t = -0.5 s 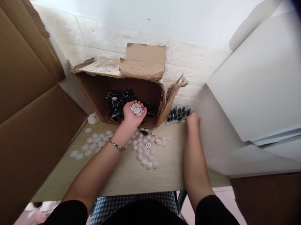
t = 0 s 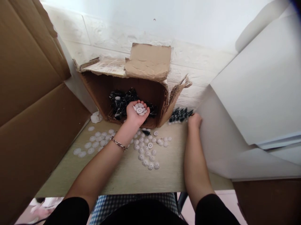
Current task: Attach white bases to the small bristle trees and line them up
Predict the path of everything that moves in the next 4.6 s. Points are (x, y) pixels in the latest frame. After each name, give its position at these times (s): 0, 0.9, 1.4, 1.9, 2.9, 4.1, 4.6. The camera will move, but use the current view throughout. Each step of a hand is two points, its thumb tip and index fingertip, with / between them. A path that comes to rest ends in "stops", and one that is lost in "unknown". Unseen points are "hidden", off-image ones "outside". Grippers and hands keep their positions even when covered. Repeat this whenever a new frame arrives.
right hand: (192, 117)/(191, 115) (183, 117)/(185, 118) (186, 118)/(186, 119) (190, 118)/(192, 118) (191, 117)/(191, 118) (192, 117)/(190, 116) (192, 116)/(191, 115)

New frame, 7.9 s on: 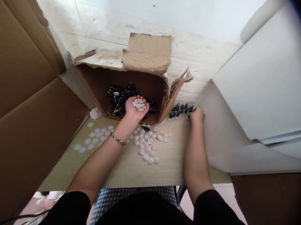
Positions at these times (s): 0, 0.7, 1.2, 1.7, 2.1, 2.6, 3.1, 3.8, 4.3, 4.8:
handful of white round bases: (139, 104) (139, 104) (139, 104) (134, 101) (135, 102) (141, 106) (140, 105) (137, 102) (138, 105) (137, 101)
left hand: (138, 98)/(138, 97) (138, 98)/(138, 97) (137, 98)/(137, 96) (131, 95)/(132, 93) (132, 95)/(134, 93) (140, 98)/(145, 93) (139, 97)/(142, 93) (137, 97)/(142, 93) (139, 98)/(143, 93) (135, 95)/(139, 90)
right hand: (193, 114)/(192, 111) (193, 112)/(192, 110) (182, 110)/(184, 110) (172, 112)/(172, 113) (142, 103)/(138, 99) (147, 101)/(146, 103) (145, 101)/(144, 100) (140, 104)/(141, 105) (143, 102)/(141, 104) (141, 107)/(140, 106)

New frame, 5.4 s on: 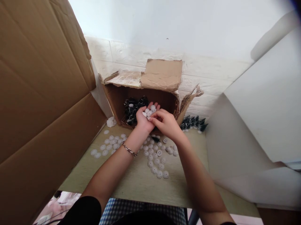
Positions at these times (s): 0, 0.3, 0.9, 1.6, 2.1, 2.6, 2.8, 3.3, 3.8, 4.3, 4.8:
small green bristle tree: (156, 139) (156, 139) (156, 139) (159, 125) (162, 112) (156, 112) (156, 112) (156, 112) (154, 116) (152, 119) (185, 120)
left hand: (148, 107)/(151, 103) (147, 107)/(151, 103) (142, 105)/(145, 101) (141, 104)/(144, 99) (145, 106)/(148, 101) (148, 107)/(150, 103) (148, 107)/(151, 103) (148, 108)/(151, 103) (147, 107)/(151, 102) (145, 107)/(147, 103) (142, 105)/(145, 100)
right hand: (152, 119)/(151, 119) (152, 117)/(150, 117) (158, 118)/(158, 122) (159, 135)/(156, 136) (162, 116)/(159, 109) (157, 113)/(156, 106) (157, 114)/(155, 106) (156, 114)/(155, 106) (160, 110)/(154, 110) (156, 118)/(151, 114) (192, 120)/(186, 109)

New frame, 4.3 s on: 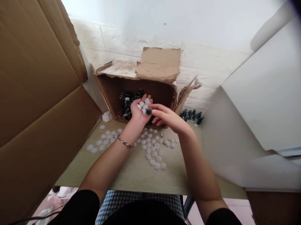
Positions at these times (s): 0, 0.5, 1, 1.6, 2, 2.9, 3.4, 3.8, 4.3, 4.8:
small green bristle tree: (149, 112) (182, 112) (191, 116) (193, 122) (193, 123) hidden hidden hidden hidden hidden
small green bristle tree: hidden hidden hidden hidden hidden hidden hidden hidden (151, 114) (152, 107)
right hand: (153, 111)/(148, 107) (190, 111)/(183, 101) (186, 112)/(195, 112) (190, 115)/(196, 118) (191, 115)/(196, 118) (195, 116)/(201, 118) (184, 114)/(186, 120) (146, 127)/(143, 128) (154, 115)/(152, 115) (158, 106)/(155, 104)

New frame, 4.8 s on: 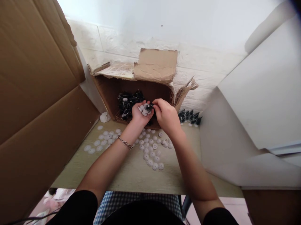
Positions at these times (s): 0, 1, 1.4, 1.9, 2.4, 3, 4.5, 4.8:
handful of white round bases: (144, 110) (145, 111) (146, 111) (147, 111) (144, 110) (145, 110) (140, 105) (141, 106)
small green bristle tree: (149, 108) (150, 109) (149, 111) (149, 111) (146, 110) (145, 112) (189, 124) (191, 126)
right hand: (156, 106)/(152, 104) (156, 108)/(153, 106) (153, 109)/(149, 109) (152, 107)/(152, 105) (147, 114)/(146, 107) (145, 118)/(145, 105) (187, 119)/(189, 124) (190, 120)/(190, 125)

